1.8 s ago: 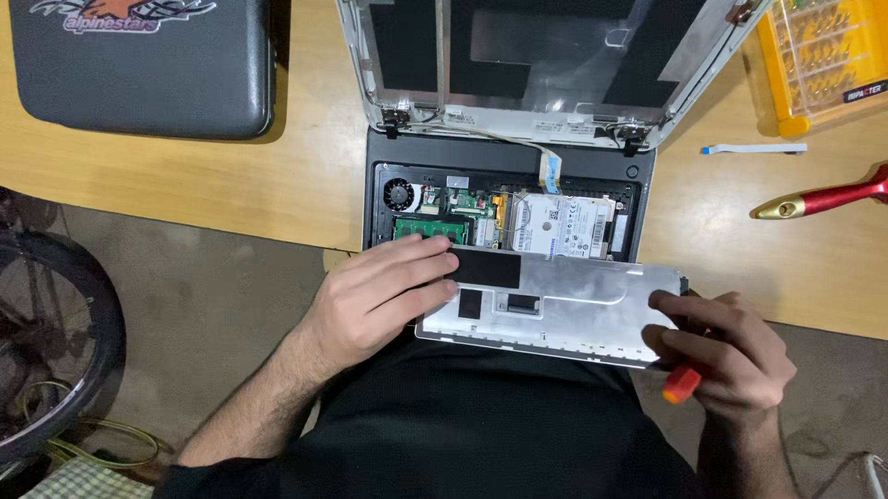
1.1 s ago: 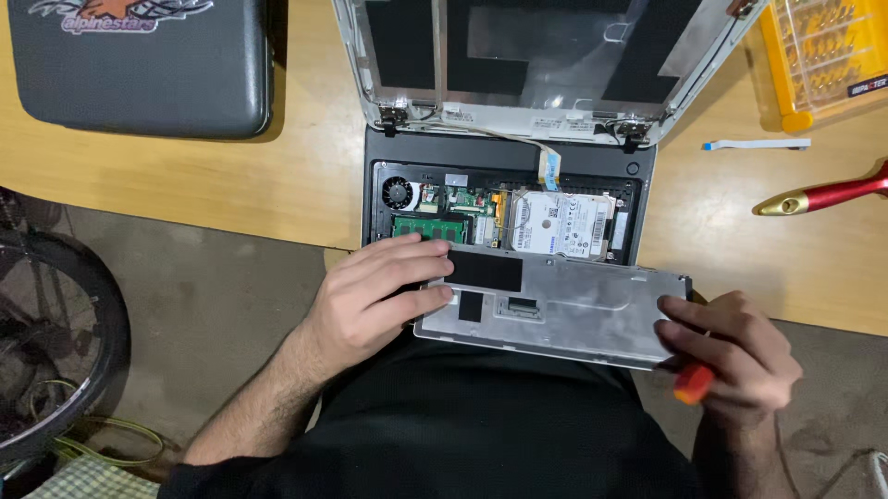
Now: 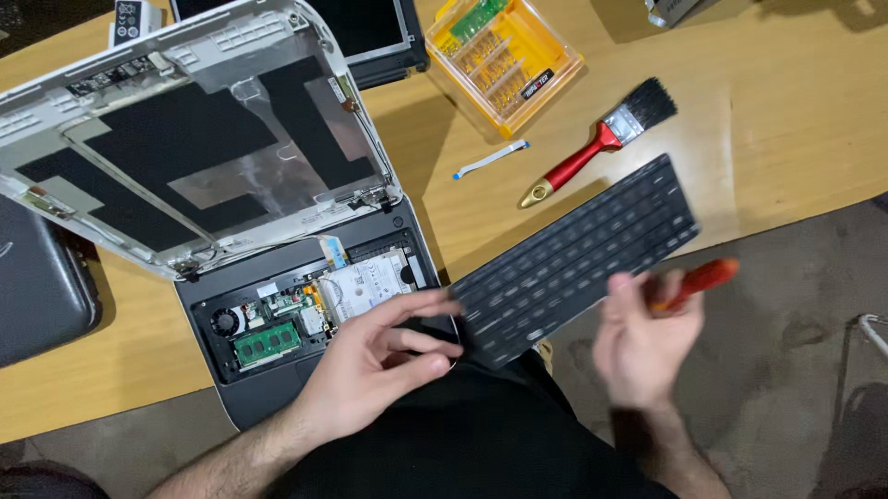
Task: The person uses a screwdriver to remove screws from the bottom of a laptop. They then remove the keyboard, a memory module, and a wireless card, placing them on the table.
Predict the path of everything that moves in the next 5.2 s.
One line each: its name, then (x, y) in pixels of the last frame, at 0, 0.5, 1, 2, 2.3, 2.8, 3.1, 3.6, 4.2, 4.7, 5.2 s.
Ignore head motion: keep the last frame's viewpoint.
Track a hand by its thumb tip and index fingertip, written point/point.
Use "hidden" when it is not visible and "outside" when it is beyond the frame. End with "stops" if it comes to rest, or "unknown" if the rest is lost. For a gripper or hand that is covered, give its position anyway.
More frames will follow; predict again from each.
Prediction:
black laptop keyboard: (573, 261) (671, 193) (528, 154) stops
red and orange screwdriver: (687, 287) (773, 225) (522, 230) (435, 179) (419, 198) (410, 219) (411, 220) (410, 225) (400, 220) (403, 227) (402, 210)
left hand: (446, 365)/(449, 295) (371, 406)/(376, 389) (169, 348)/(169, 350) (196, 308)/(153, 261) (194, 308)/(149, 262) stops
right hand: (618, 279)/(654, 291) (708, 204)/(756, 223) (494, 230)/(473, 250) (416, 195)/(446, 116) (409, 217)/(451, 168) (398, 235)/(420, 201) (400, 238)/(427, 200) (403, 241)/(419, 213) (394, 234)/(416, 196) (411, 237)/(408, 216) (424, 190)/(393, 175)

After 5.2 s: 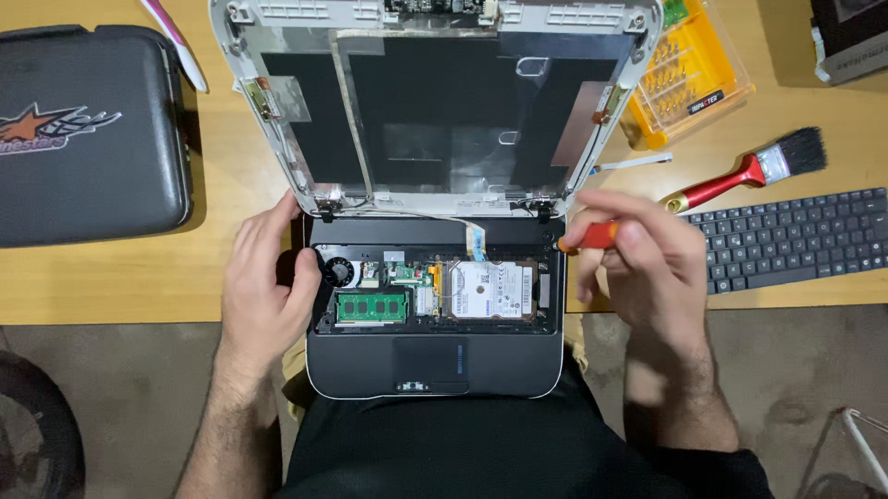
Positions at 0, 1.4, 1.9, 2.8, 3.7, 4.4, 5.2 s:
red and orange screwdriver: (587, 238) (587, 244) (584, 233) (588, 245) (659, 250) (590, 164) (605, 165)
opened laptop: (434, 229) (434, 229) (434, 229) (434, 229) (435, 231) (349, 234) (414, 225)
small round metal bowl: hidden hidden hidden hidden hidden (484, 110) (565, 138)
left hand: (304, 248)/(294, 194) (303, 250)/(294, 193) (303, 251)/(294, 194) (304, 249)/(294, 195) (315, 255)/(294, 167) (235, 274)/(186, 213) (297, 250)/(273, 188)
right hand: (631, 230)/(586, 200) (616, 247)/(581, 204) (610, 228)/(593, 204) (577, 243)/(602, 221) (761, 270)/(689, 225) (569, 159)/(590, 149) (585, 162)/(591, 158)

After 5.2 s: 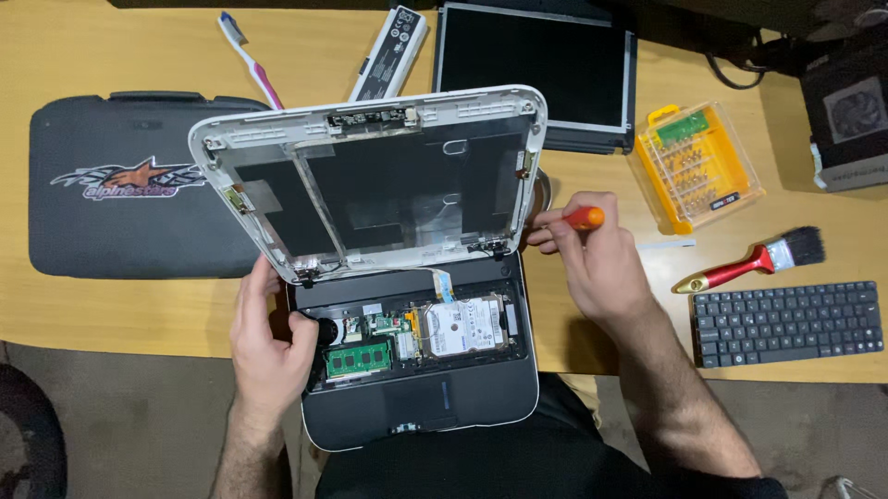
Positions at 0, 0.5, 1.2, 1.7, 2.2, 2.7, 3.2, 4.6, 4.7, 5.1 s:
red and orange screwdriver: (579, 219) (577, 217) (632, 314) (546, 328) (326, 288) (323, 296) (333, 285) (287, 333) (274, 330) (279, 328)
opened laptop: (405, 281) (405, 279) (423, 284) stops
small round metal bowl: (541, 198) (531, 204) (572, 282) stops
left hand: (291, 314)/(266, 256) (300, 316)/(272, 254) (298, 312)/(283, 241) (309, 318)/(285, 252) (313, 333)/(291, 254) (319, 324)/(304, 252) (315, 324)/(291, 256) stops
right hand: (561, 217)/(565, 213) (558, 219)/(564, 216) (620, 312)/(627, 302) (524, 327)/(526, 310) (321, 316)/(312, 257) (315, 304)/(319, 277) (334, 298)/(345, 259) (276, 355)/(267, 347) (274, 340)/(250, 326) (280, 328)/(249, 320)

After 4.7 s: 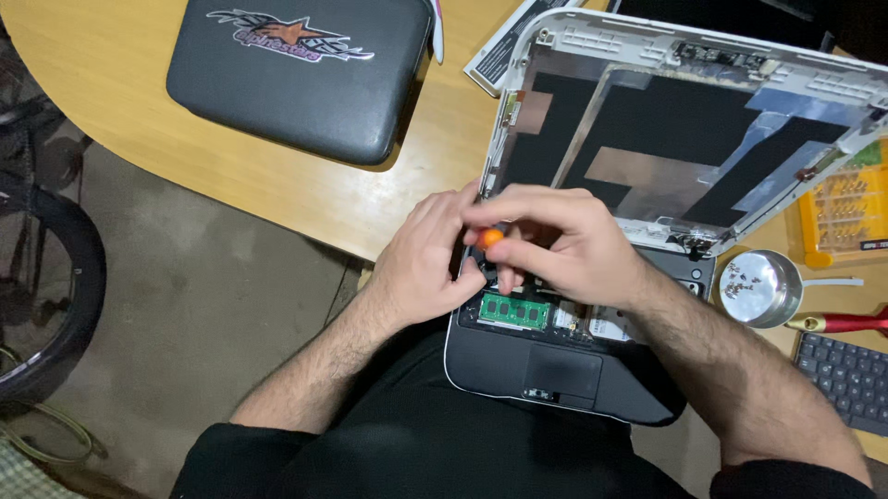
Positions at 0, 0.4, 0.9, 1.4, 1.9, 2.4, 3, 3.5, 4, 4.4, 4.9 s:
red and orange screwdriver: (488, 241) (486, 242) (503, 234) (491, 226) (500, 224) (497, 218) (511, 211) (659, 306) (843, 310) (740, 305) (605, 258)
right hand: (486, 250)/(467, 231) (487, 243)/(462, 227) (482, 251)/(487, 215) (503, 211)/(469, 212) (497, 225)/(487, 202) (518, 199)/(471, 190) (526, 194)/(496, 184) (604, 312)/(603, 291) (791, 297)/(819, 298) (684, 302)/(735, 275) (579, 274)/(621, 230)

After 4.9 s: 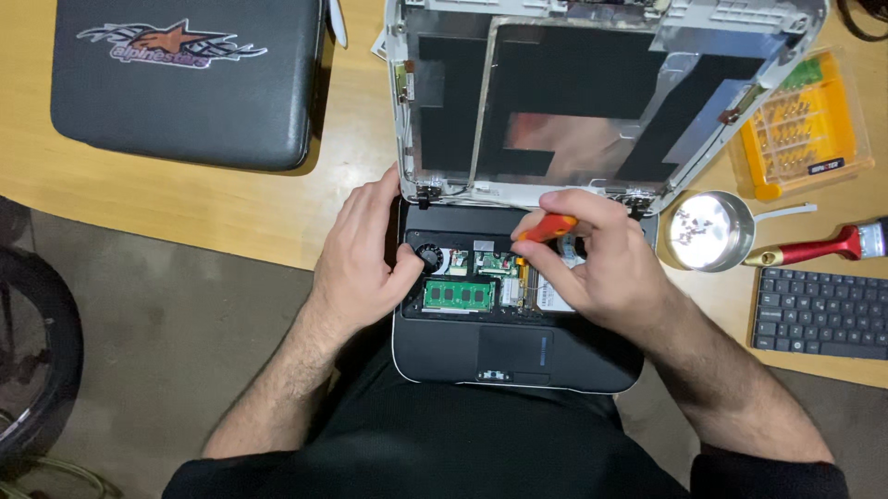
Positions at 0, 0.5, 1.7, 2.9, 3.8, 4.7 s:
red and orange screwdriver: (542, 230) (534, 239) (521, 258) (510, 249) (510, 243) (535, 231)
right hand: (522, 251)/(551, 200) (509, 247)/(536, 205) (507, 264)/(497, 254) (529, 243)/(487, 225) (532, 234)/(491, 234) (569, 219)/(515, 217)

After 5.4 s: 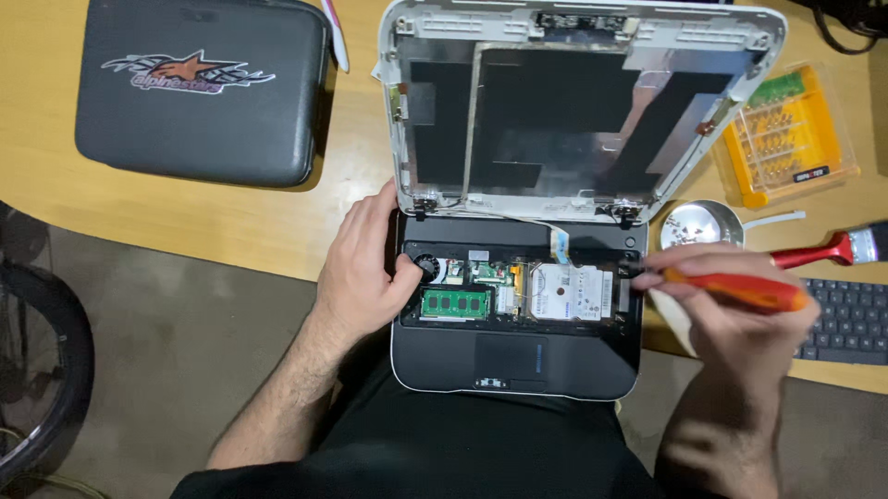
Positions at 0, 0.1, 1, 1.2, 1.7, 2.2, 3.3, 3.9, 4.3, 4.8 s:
red and orange screwdriver: (728, 287) (753, 275) (677, 252) (561, 240) (551, 248) (548, 265) (550, 253) (547, 245) (552, 256) (553, 248)
right hand: (650, 283)/(660, 276) (690, 253)/(705, 251) (628, 251)/(690, 217) (542, 258)/(555, 220) (524, 245)/(558, 218) (531, 281)/(547, 258) (560, 251)/(537, 223) (572, 236)/(526, 234) (575, 245)/(539, 215) (568, 237)/(535, 237)

